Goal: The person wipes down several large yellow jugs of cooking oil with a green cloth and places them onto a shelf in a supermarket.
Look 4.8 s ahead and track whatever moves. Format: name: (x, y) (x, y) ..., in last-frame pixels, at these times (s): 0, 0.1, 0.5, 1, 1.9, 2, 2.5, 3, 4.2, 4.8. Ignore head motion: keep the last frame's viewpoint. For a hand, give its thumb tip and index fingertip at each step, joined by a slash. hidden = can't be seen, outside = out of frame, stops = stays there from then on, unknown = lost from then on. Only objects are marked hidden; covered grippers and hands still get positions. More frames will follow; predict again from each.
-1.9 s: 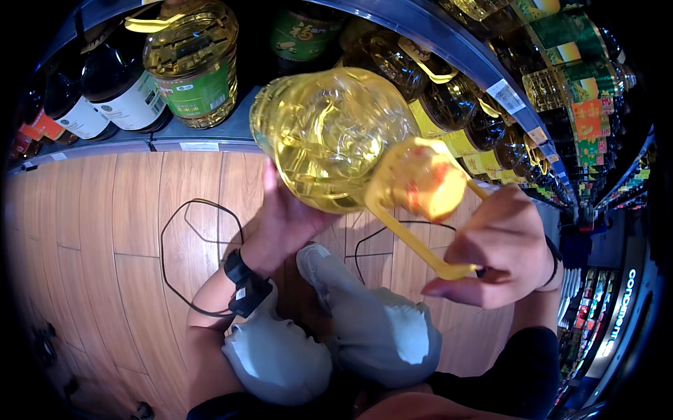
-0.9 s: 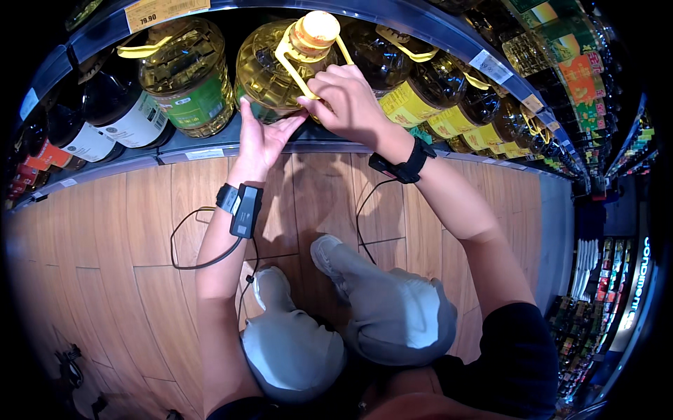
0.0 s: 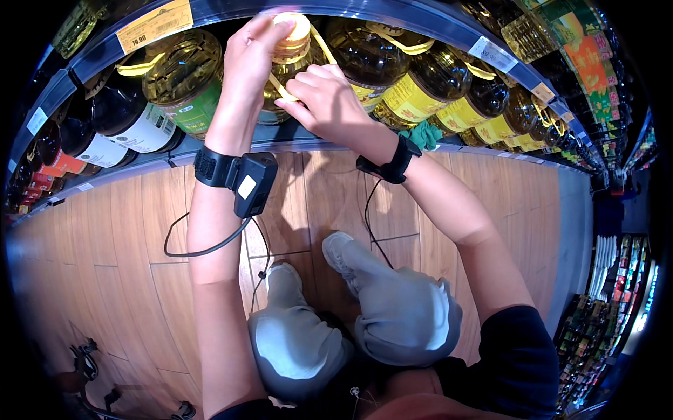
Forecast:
yellow oil jug with green label: (282, 76) (282, 75) (280, 74) (282, 76) (272, 91) (277, 90) (279, 87) (272, 66) stops
yellow oil jug with green label: (187, 82) (187, 82) (187, 82) (187, 82) (187, 82) (187, 82) (187, 82) (180, 96) (190, 102) (189, 104)
left hand: (289, 21)/(290, 14) (291, 19)/(292, 13) (296, 10)/(290, 5) (273, 15)/(267, 5) (268, 41)/(244, 16) (266, 41)/(244, 16) (262, 43)/(243, 19) (125, 58)/(119, 51) (154, 97)/(140, 63) (154, 106)/(139, 68)
right hand: (284, 104)/(298, 99) (284, 102)/(298, 96) (282, 87)/(296, 82) (274, 54)/(291, 54) (281, 29)/(299, 8) (279, 31)/(297, 11) (281, 41)/(296, 32) (193, 53)/(199, 38) (161, 65)/(168, 43) (156, 80)/(174, 40)

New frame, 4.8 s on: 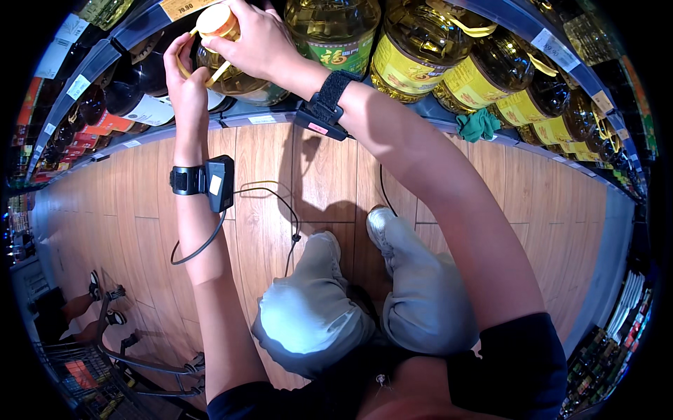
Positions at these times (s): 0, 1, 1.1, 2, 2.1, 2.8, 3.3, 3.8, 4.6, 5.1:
yellow oil jug with green label: (242, 67) (274, 103) (279, 105) (235, 147) (215, 142) (339, 186) (389, 153) (381, 159) (381, 159) (387, 160)
green cloth: (478, 125) (478, 125) (478, 125) (478, 125) (478, 125) (478, 125) (478, 125) (474, 123) (394, 136) (387, 114)
left hand: (205, 68)/(189, 34) (222, 139)/(234, 164) (229, 147)/(240, 172) (165, 241)/(177, 253) (107, 222)/(124, 240) (277, 162)/(281, 177) (330, 111)/(332, 127) (322, 123)/(322, 119) (391, 133)/(386, 95) (391, 164)/(388, 118)
right hand: (206, 44)/(224, 7) (344, 71)/(335, 73) (347, 72)/(335, 78) (259, 61)/(262, 77) (262, 52)/(260, 73) (382, 151)/(368, 159) (426, 135)/(421, 136) (482, 125)/(487, 118) (398, 126)/(399, 109) (393, 117)/(387, 111)

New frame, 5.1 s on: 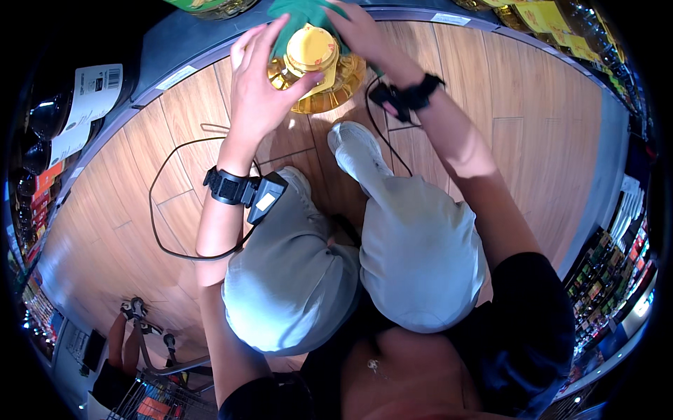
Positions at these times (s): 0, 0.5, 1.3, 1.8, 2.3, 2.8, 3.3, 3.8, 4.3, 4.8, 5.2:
yellow oil jug with green label: (316, 71) (308, 75) (314, 72) (318, 71) (311, 66) (311, 66) (311, 66) (321, 67) (306, 76) (313, 72) (297, 72)
green cloth: (303, 15) (333, 24) (336, 22) (305, 16) (373, 40) (339, 127) (319, 122) (334, 99) (321, 110) (328, 97) (319, 99)
left hand: (318, 76)/(291, 19) (308, 85)/(296, 33) unknown
right hand: (311, 16)/(303, 12) (338, 43)/(333, 31) (346, 30)/(324, 30) (315, 21)/(305, 11) (390, 39)/(373, 36) (364, 138)/(335, 130) (424, 103)/(402, 94) (401, 65)/(386, 57) (358, 23)/(342, 19) (366, 40)/(347, 19) (332, 18)/(311, 25)

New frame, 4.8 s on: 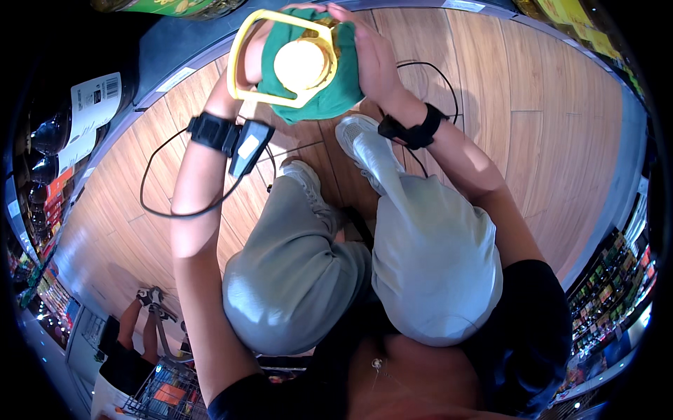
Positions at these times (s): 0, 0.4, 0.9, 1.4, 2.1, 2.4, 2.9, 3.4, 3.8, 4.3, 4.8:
yellow oil jug with green label: (310, 71) (298, 68) (297, 71) (303, 71) (294, 74) (283, 52) (296, 71) (307, 74) (308, 75) (293, 86) (293, 86)
green cloth: (326, 99) (321, 98) (316, 115) (322, 99) (319, 112) (310, 86) (313, 105) (320, 123) (304, 103) (348, 101) (312, 95)
left hand: (317, 58)/(324, 4) (299, 84)/(253, 45) (308, 97)/(253, 49) (276, 69)/(262, 37) (310, 90)/(262, 39) (292, 64)/(254, 19) (267, 72)/(248, 47) (302, 111)/(271, 80) (302, 110)/(267, 81) (322, 100)/(328, 89) (211, 169)/(234, 122)
right hand: (365, 34)/(344, 11) (332, 9)/(312, 16) (330, 56)/(315, 25) (337, 13)/(317, 17) (332, 75)/(320, 33) (325, 5)/(298, 1) (365, 28)/(337, 29) (365, 55)/(342, 58) (360, 55)/(341, 58) (367, 59)/(346, 72) (544, 10)/outside

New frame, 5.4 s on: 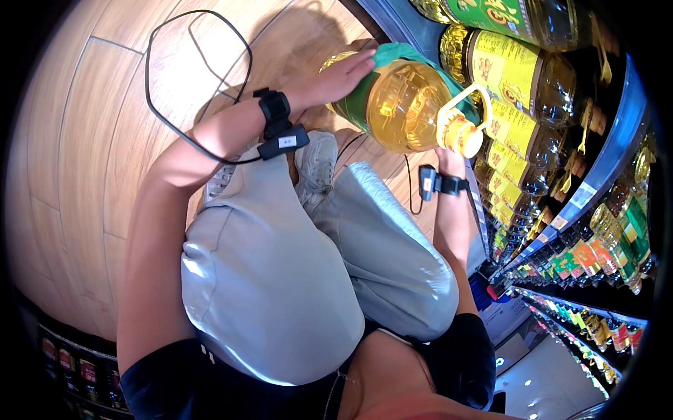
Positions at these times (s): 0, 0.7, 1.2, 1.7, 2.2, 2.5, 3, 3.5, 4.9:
green cloth: (408, 55) (375, 53) (354, 47) (386, 53) (337, 54) (334, 62) (453, 75) (590, 114) (502, 12)
left hand: (373, 63)/(371, 51) (355, 59)/(357, 48) (341, 55)/(342, 48) (352, 71)/(359, 56) (323, 81)/(331, 62) (328, 92)/(332, 80) (388, 39)/(404, 36) unknown

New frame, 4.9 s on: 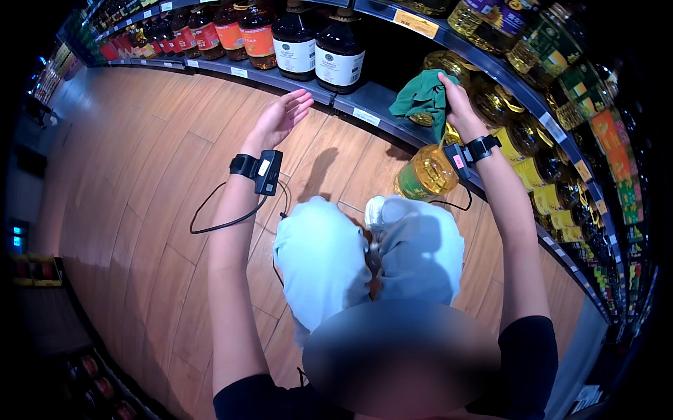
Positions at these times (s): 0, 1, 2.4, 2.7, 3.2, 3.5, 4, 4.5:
green cloth: (423, 97) (375, 100) hidden hidden hidden hidden hidden hidden
dark oil jug with white label: (340, 55) (338, 52) (339, 38) (340, 40) (346, 46) (342, 44) (315, 39) (318, 36)
left hand: (291, 94)/(305, 91) (339, 37)/(335, 24) (354, 22)/(355, 20) (354, 20)/(353, 20) (364, 18)/(364, 16) (359, 19)/(354, 16) (335, 56)/(325, 36) (329, 60)/(318, 42)
right hand: (438, 75)/(431, 78) (367, 78)/(373, 82) (403, 79)/(408, 75) (412, 82)/(424, 78) (409, 81)/(412, 75) (397, 75)/(400, 68) (371, 81)/(372, 72) (362, 62)/(362, 54)

